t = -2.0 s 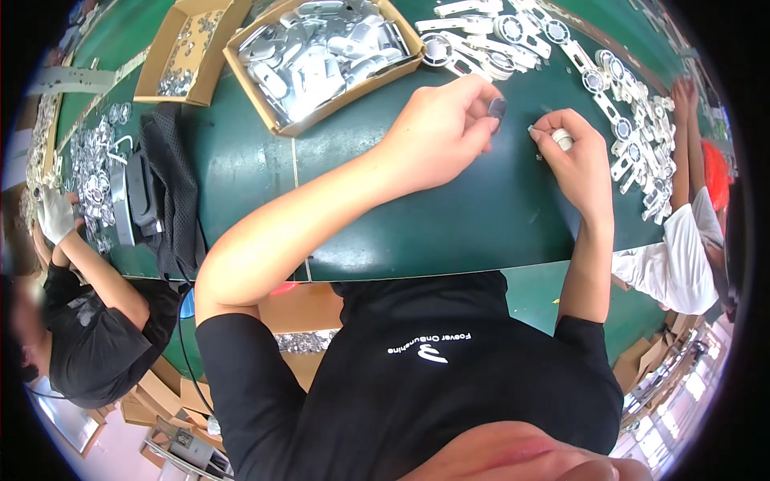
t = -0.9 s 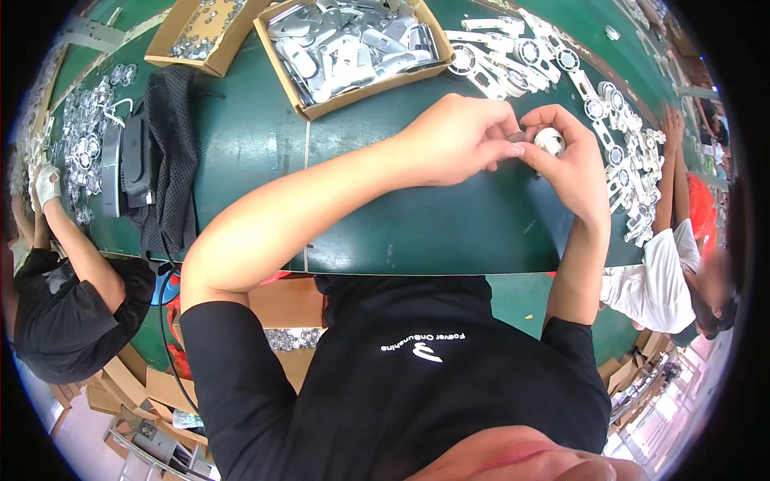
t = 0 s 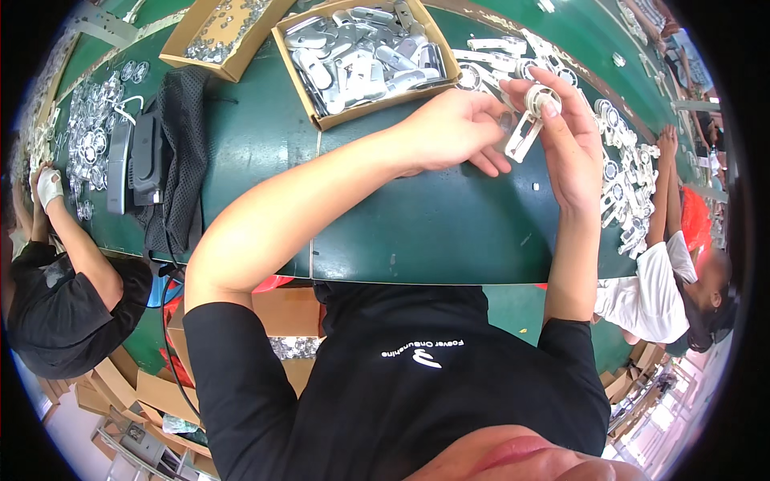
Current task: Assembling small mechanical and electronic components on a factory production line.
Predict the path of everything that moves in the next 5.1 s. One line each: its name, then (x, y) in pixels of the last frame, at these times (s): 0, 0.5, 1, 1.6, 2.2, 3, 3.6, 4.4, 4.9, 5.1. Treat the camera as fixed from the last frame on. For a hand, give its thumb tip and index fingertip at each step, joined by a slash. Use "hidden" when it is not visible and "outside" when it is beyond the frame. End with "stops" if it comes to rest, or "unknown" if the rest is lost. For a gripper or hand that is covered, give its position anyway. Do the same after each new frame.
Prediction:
white plastic housing with round head: (532, 119) (517, 119) (514, 116) (517, 131) hidden hidden hidden hidden hidden hidden
left hand: (500, 130)/(512, 129) (498, 121)/(517, 137) (513, 151)/(509, 145) (498, 139)/(495, 125) (498, 150)/(497, 118) (489, 161)/(491, 155) (497, 87)/(494, 73) (386, 42)/(373, 24) (387, 34)/(382, 26) (386, 9)/(382, 5)
right hand: (547, 101)/(532, 71) (528, 98)/(512, 71) (520, 112)/(510, 84) (506, 140)/(511, 111) (595, 18)/outside (574, 123)/(576, 124) (572, 114)/(576, 118) (586, 128)/(577, 126) (559, 126)/(553, 122) (547, 132)/(537, 123)

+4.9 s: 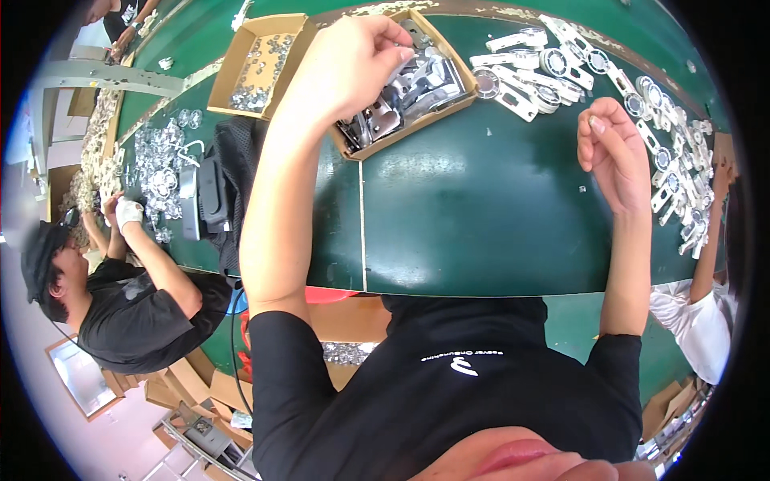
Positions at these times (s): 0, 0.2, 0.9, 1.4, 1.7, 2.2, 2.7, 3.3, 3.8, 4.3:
small silver oval plate: hidden (384, 49) (533, 132) (542, 132) (520, 139) (532, 146) hidden hidden (537, 120) (539, 139)
white plastic housing with round head: hidden hidden hidden hidden hidden hidden hidden hidden (582, 81) (641, 107)
left hand: (403, 55)/(398, 47) (391, 34)/(389, 29) (521, 133)/(515, 123) (532, 136)/(527, 125) (521, 154)/(516, 130) (520, 154)/(522, 136) (523, 152)/(535, 143) (538, 152)/(551, 141) (538, 131)/(550, 123) (538, 133)/(549, 134)
right hand: (595, 118)/(589, 114) (583, 127)/(572, 119) (554, 147)/(550, 140) (550, 142)/(552, 133) (532, 145)/(536, 142) (544, 147)/(539, 150) (544, 161)/(536, 147) (623, 109)/(613, 94) (581, 98)/(592, 77) (672, 115)/(641, 66)

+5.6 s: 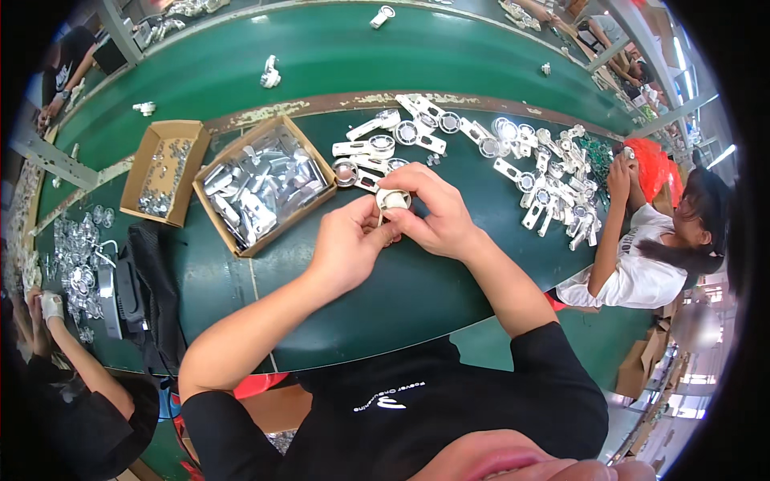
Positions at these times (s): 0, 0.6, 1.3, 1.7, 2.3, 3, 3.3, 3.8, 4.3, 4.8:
white plastic housing with round head: (391, 201) (389, 190) (411, 170) (407, 173) (393, 181) (462, 56) hidden hidden hidden hidden
white plastic housing with round head: (271, 72) (271, 72) (271, 72) (271, 72) (271, 72) (271, 72) (271, 72) (357, 40) (429, 29) (496, 193)
left hand: (398, 225)/(398, 217) (390, 219)/(383, 210) (391, 209)/(380, 196) (391, 208)/(385, 205) (377, 211)/(373, 209) (400, 227)/(393, 217) (404, 229)/(397, 220) (392, 232)/(395, 224) (393, 236)/(395, 227) (389, 233)/(393, 220)
right hand: (388, 212)/(383, 185) (389, 204)/(390, 174) (414, 172)/(420, 145) (414, 171)/(415, 143) (402, 183)/(413, 154) (487, 84)/(512, 76) (445, 88)/(451, 56) (363, 77)/(352, 71) (444, 83)/(442, 72) (509, 171)/(492, 172)

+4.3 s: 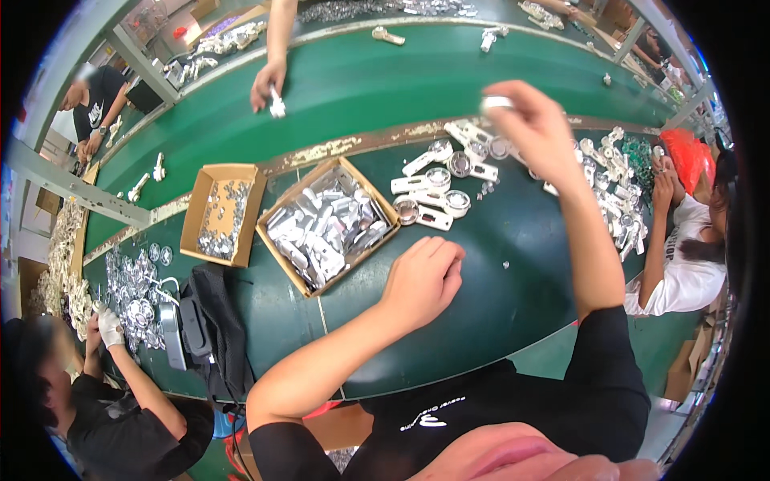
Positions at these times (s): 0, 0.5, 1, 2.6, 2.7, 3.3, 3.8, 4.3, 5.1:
white plastic housing with round head: (497, 105) (554, 230) (497, 196) (507, 220) (508, 223) (473, 251) (481, 262) (495, 247) (478, 244)
small silver oval plate: hidden hidden hidden (465, 269) (465, 269) (467, 268) (468, 268) (477, 235) (473, 233)
left hand: (453, 265)/(455, 257) (450, 264)/(453, 251) (318, 215)/(317, 199) (445, 284)/(453, 276) (450, 273)/(451, 259) (456, 268)/(454, 252) (457, 267)/(454, 253) (473, 245)/(474, 231) (470, 226)/(477, 217)
right hand: (490, 111)/(486, 98) (559, 192)/(543, 195) (485, 186)/(485, 179) (493, 211)/(493, 207) (493, 218)/(493, 212) (475, 263)/(471, 259) (480, 261)/(479, 253) (488, 238)/(489, 237) (514, 184)/(490, 167)

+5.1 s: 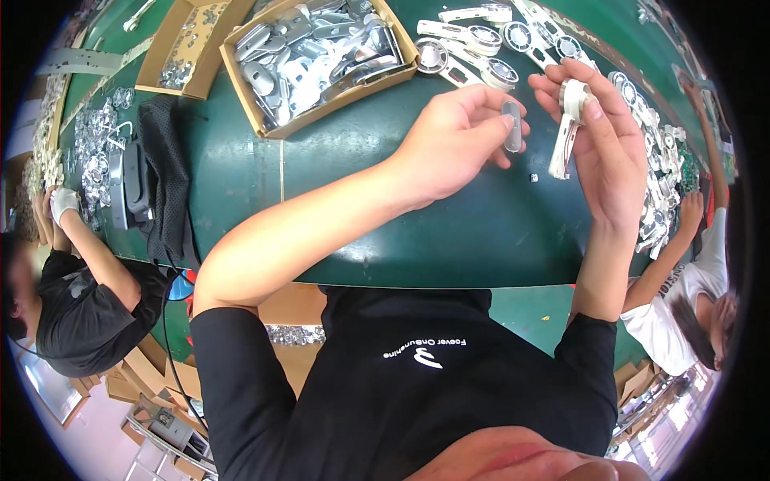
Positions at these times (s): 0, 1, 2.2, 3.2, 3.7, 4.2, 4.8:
white plastic housing with round head: (569, 123) (530, 123) (556, 143) (536, 143) (555, 127) (556, 157) (544, 119)
small silver oval plate: (513, 126) (514, 136) (511, 129) (505, 107) (514, 114) (515, 114) (521, 131)
left hand: (511, 116)/(521, 111) (513, 132)/(529, 135) (505, 125)/(518, 120) (502, 153)/(514, 89) (508, 141)/(523, 104) (508, 135)/(521, 106) (504, 138)/(523, 121)
right hand: (588, 96)/(562, 62) (536, 106)/(525, 70) (526, 137)/(526, 123) (519, 118)/(517, 108) (520, 118)/(523, 114) (521, 115)/(526, 118) (563, 106)/(541, 60)

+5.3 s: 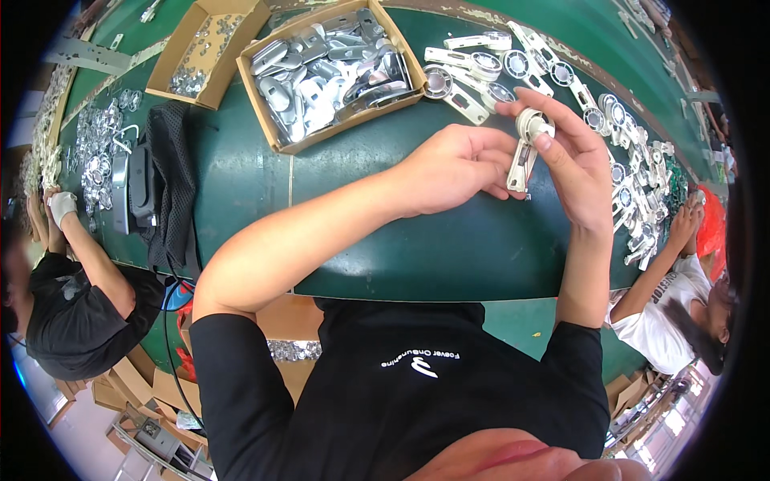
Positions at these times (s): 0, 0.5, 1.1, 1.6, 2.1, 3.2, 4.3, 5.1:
white plastic housing with round head: (528, 147) (501, 141) (501, 144) (501, 137) (520, 128) (553, 115) outside outside
left hand: (508, 169)/(530, 162) (504, 170)/(500, 167) (505, 169)/(498, 163) (496, 169)/(487, 162) (506, 170)/(500, 159) (519, 156)/(505, 149) unknown
right hand: (538, 134)/(522, 91) (514, 152)/(498, 114) (505, 152)/(500, 121) (509, 148)/(503, 113) (533, 124)/(534, 90) (559, 84)/(554, 82) unknown

